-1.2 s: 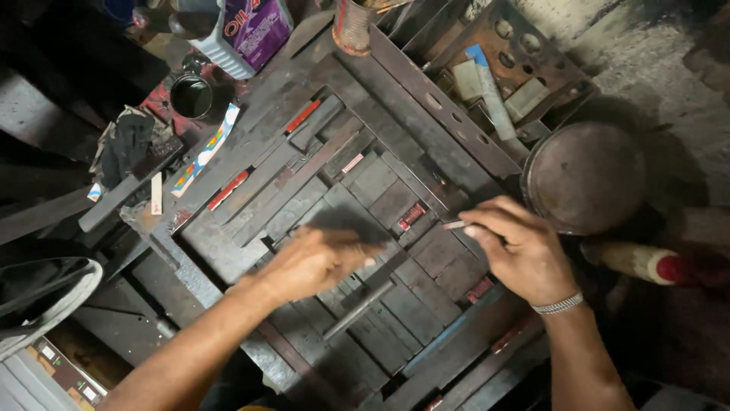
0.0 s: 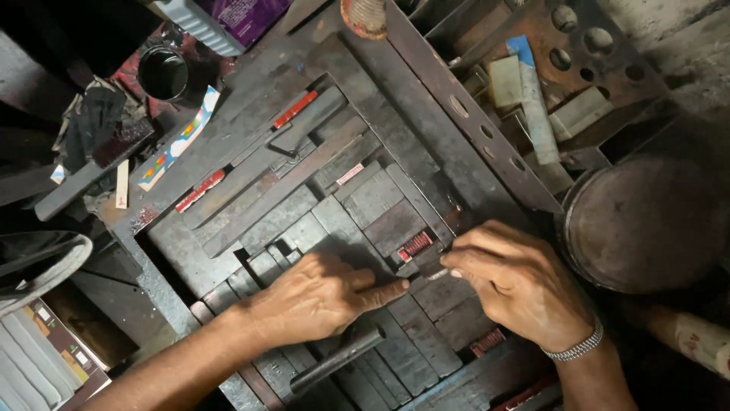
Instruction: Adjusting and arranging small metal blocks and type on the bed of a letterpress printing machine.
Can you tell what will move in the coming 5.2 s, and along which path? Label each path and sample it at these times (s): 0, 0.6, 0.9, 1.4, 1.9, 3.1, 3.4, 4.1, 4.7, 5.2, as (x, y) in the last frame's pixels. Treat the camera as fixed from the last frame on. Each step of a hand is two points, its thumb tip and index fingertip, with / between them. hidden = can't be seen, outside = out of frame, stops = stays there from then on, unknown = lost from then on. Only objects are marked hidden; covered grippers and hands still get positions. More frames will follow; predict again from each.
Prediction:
small metal type slug: (437, 274) (436, 265) (435, 264) (434, 260) (430, 262) (413, 250) stops
left hand: (360, 301)/(408, 279) (360, 295)/(410, 276) (361, 296)/(413, 278) (364, 293)/(420, 270) (362, 295)/(414, 274) (342, 305)/(386, 278) (339, 303)/(382, 273) (342, 290)/(388, 272) (350, 294)/(382, 273) (339, 288)/(373, 272)
right hand: (464, 269)/(444, 258) (469, 264)/(444, 247) (461, 264)/(443, 247) (450, 250)/(453, 240) (450, 251)/(452, 243) (450, 246)/(444, 237) (447, 245)/(442, 234) (442, 243)/(437, 232) (443, 241)/(437, 229) (444, 237)/(438, 225)

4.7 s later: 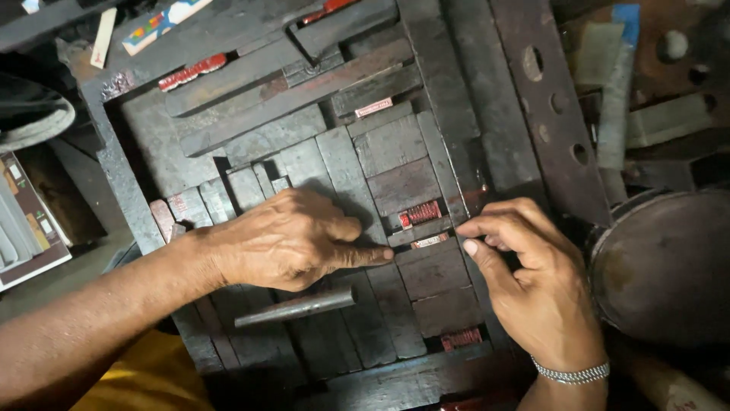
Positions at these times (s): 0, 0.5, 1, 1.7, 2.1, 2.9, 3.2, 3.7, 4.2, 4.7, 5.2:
left hand: (348, 270)/(389, 258) (337, 259)/(379, 253) (337, 264)/(380, 258) (346, 255)/(392, 249) (347, 249)/(401, 239) (348, 241)/(404, 237) (357, 247)/(410, 237) (349, 259)/(401, 252) (340, 274)/(386, 265) (334, 261)/(377, 248) (342, 257)/(377, 240)
right hand: (467, 242)/(465, 227) (470, 238)/(467, 223) (464, 244)/(463, 226) (453, 238)/(454, 220) (449, 236)/(447, 217) (448, 228)/(448, 215) (456, 229)/(454, 216) (473, 234)/(466, 220) (456, 239)/(452, 225) (459, 230)/(444, 206) (454, 222)/(449, 213)

